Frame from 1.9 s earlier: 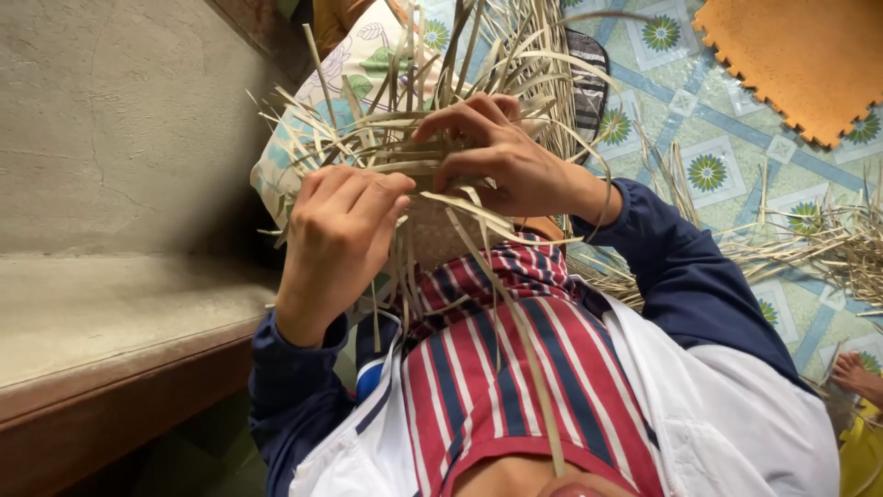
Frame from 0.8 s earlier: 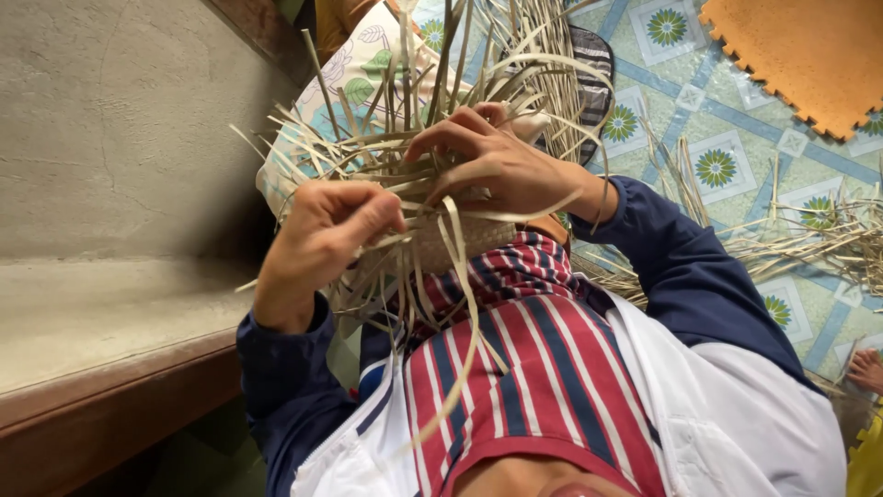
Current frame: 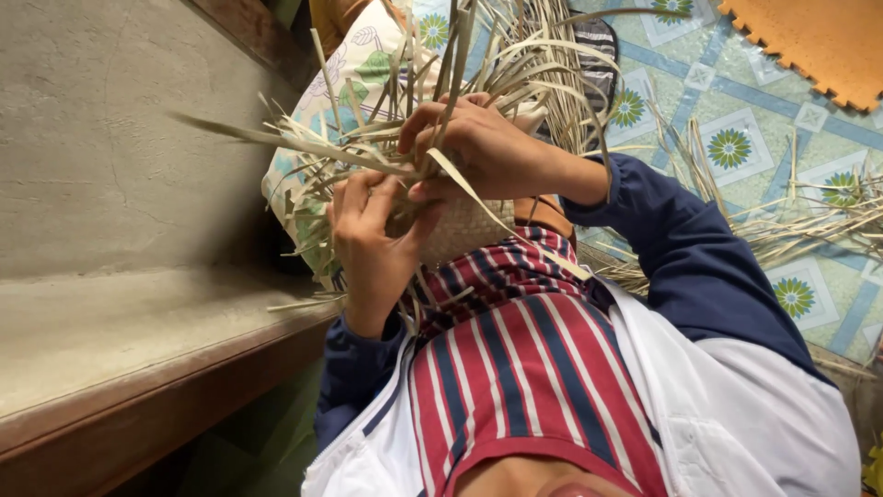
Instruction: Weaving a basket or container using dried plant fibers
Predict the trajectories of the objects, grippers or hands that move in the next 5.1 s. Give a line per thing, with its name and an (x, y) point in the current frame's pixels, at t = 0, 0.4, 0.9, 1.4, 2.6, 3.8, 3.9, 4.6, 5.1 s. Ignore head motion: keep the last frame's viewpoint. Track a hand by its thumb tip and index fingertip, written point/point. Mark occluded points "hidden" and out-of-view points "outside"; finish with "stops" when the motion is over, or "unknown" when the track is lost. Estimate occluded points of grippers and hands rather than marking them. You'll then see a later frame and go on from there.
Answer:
partly woven straw basket: (450, 207) (449, 204) (448, 199) (450, 200) (420, 215) (449, 213) (452, 212) (437, 210) (435, 210)
left hand: (443, 206)/(408, 173) (415, 185)/(418, 185) (387, 173)/(399, 183) (402, 214)/(415, 224) (332, 166)/(355, 184) (416, 222)/(415, 213) (416, 226)/(416, 216) (406, 203)/(414, 198) (368, 171)/(375, 187)
right hand: (420, 208)/(430, 182) (442, 196)/(437, 194) (438, 213)/(434, 198) (441, 209)/(432, 203) (399, 200)/(405, 190) (431, 209)/(431, 195) (429, 202)/(442, 191) (423, 196)/(425, 195) (418, 181)/(429, 191)

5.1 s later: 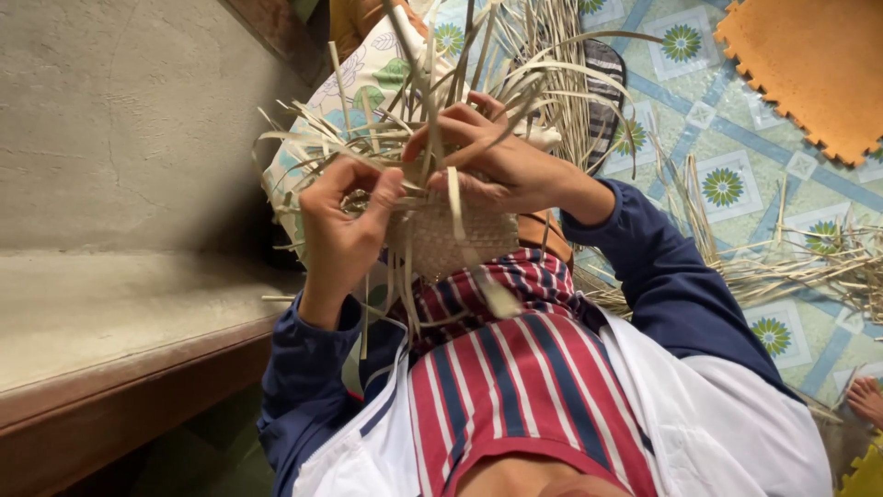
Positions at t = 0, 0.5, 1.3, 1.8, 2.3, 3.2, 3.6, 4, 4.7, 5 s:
left hand: (388, 170)/(392, 186) (432, 208)/(418, 191) (431, 203)/(425, 193) (426, 201)/(424, 189) (431, 197)/(424, 197) (420, 212)/(424, 200) (425, 192)/(407, 176) (437, 197)/(428, 199) (429, 200)/(427, 180) (433, 195)/(434, 192)
right hand: (436, 184)/(442, 196) (441, 176)/(436, 181) (447, 206)/(445, 200) (426, 197)/(432, 187) (429, 201)/(433, 191) (425, 201)/(432, 190) (426, 186)/(435, 178) (427, 187)/(437, 184) (420, 196)/(437, 188) (422, 197)/(441, 186)

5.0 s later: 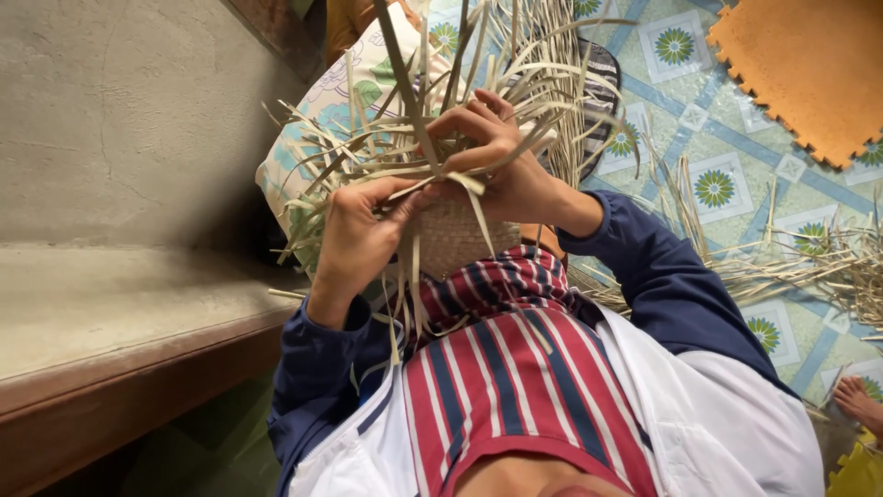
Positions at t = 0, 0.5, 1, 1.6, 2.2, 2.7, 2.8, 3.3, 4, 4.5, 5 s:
left hand: (430, 194)/(431, 191) (413, 197)/(411, 198) (428, 194)/(426, 206) (436, 197)/(434, 208) (440, 194)/(434, 204) (435, 197)/(420, 202) (439, 197)/(424, 203) (429, 190)/(422, 178) (414, 255)/(380, 189) (425, 215)/(421, 214) (422, 219)/(424, 209)
right hand: (419, 196)/(438, 185) (459, 195)/(466, 192) (456, 212)/(456, 190) (459, 173)/(485, 181) (446, 221)/(451, 220) (452, 208)/(464, 160) (454, 207)/(447, 175) (436, 195)/(438, 194) (443, 198)/(444, 192) (443, 219)/(448, 210) (451, 217)/(446, 210)

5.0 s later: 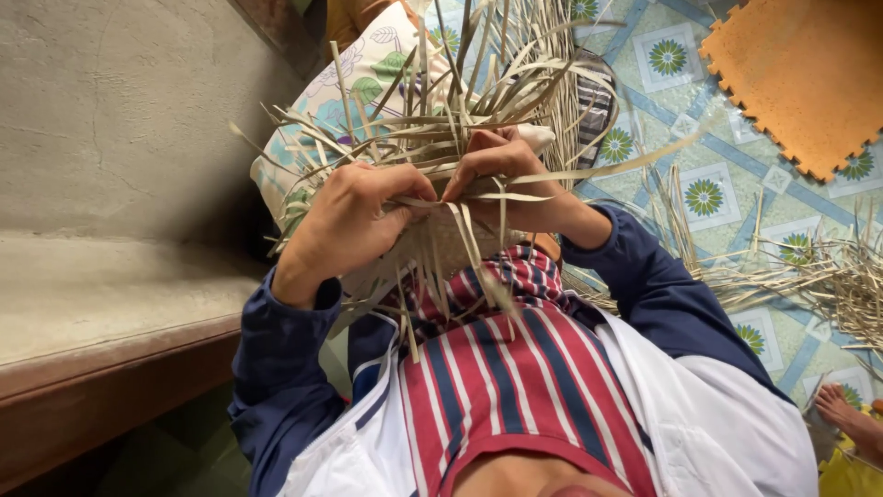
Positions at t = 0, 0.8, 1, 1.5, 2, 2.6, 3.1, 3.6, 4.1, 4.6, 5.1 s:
partly woven straw basket: (447, 210) (456, 210) (456, 209) (470, 209) (468, 211) (464, 208) (464, 207) (461, 207) (460, 205) (450, 203) (447, 205)
left hand: (426, 211)/(429, 201) (423, 183)/(417, 185) (440, 158)/(433, 155) (435, 188)/(434, 180) (447, 196)/(448, 200) (459, 249)/(465, 252) (425, 211)/(430, 203) (411, 202)/(410, 193) (458, 222)/(424, 204) (517, 298)/(540, 292) (447, 203)/(433, 193)
right hand: (454, 209)/(450, 203) (449, 207)/(447, 188) (441, 210)/(447, 197) (454, 191)/(441, 154) (453, 186)/(444, 161) (449, 200)/(436, 168) (445, 202)/(438, 166) (447, 206)/(439, 174) (446, 204)/(441, 170) (434, 194)/(426, 162) (429, 213)/(468, 135)

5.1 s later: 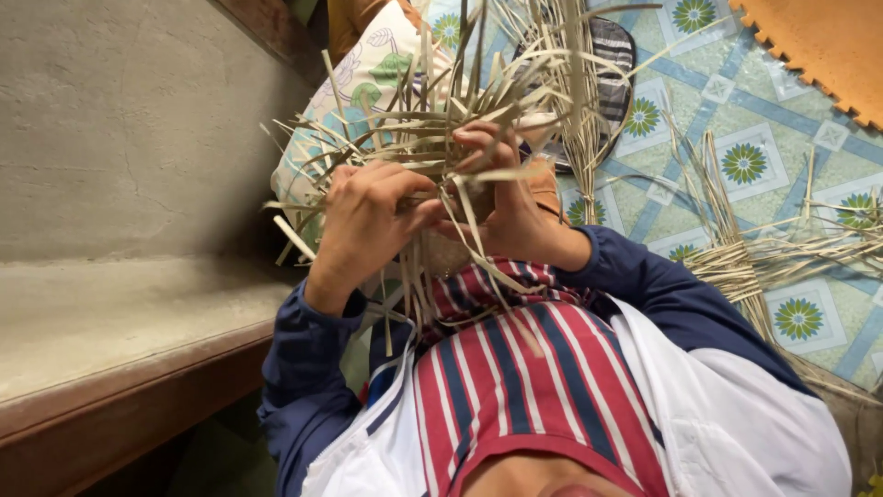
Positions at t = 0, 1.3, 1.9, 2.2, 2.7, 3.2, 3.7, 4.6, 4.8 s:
partly woven straw basket: (444, 204) (454, 197) (466, 191) (466, 192) (467, 191) (465, 189) (459, 192) (434, 171) (447, 130)
left hand: (445, 202)/(431, 193) (423, 211)/(438, 209) (434, 211)/(443, 197) (424, 201)/(429, 202) (445, 210)/(448, 209) (448, 207)/(449, 203) (443, 211)/(437, 191) (411, 162)/(405, 147) (416, 133)/(412, 119)
right hand: (426, 213)/(457, 133) (455, 215)/(451, 205) (461, 218)/(453, 217) (463, 222)/(452, 222) (463, 235)/(456, 231) (458, 235)/(450, 237) (463, 203)/(458, 203) (489, 172)/(494, 127) (487, 159)/(513, 81)

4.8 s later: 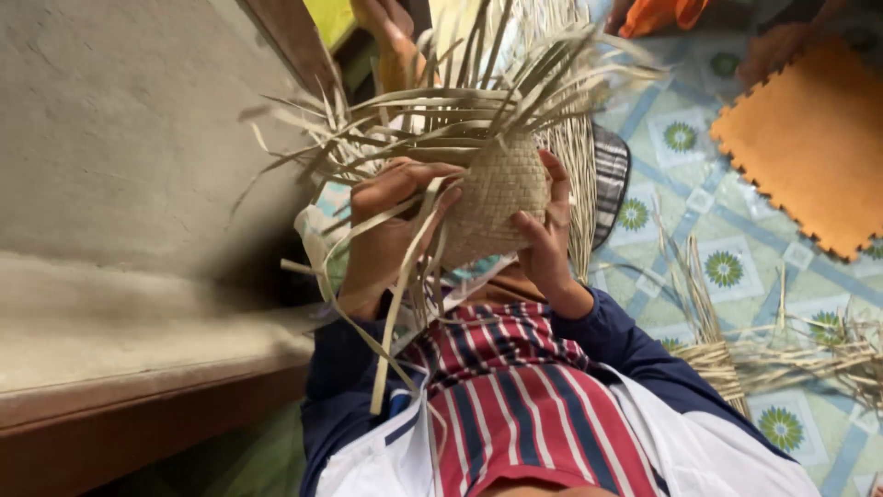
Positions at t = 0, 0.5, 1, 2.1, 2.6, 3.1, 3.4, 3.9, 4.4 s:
partly woven straw basket: (486, 186) (460, 151) (441, 159) (449, 164) (447, 163) (452, 164) (453, 164) (444, 154) (462, 156)
left hand: (462, 186)/(461, 174) (427, 169)/(419, 155) (413, 168)/(418, 154) (421, 179)/(423, 171) (422, 175)/(421, 164) (408, 173)/(410, 158) (415, 176)/(410, 154) (409, 168)/(397, 141) (454, 129)/(481, 131)
right hand: (516, 216)/(544, 153) (456, 196)/(455, 188) (442, 190)/(434, 172) (440, 180)/(435, 173) (426, 203)/(417, 193) (440, 197)/(433, 192) (439, 199)/(438, 208) (466, 196)/(457, 166) (458, 156)/(451, 154)

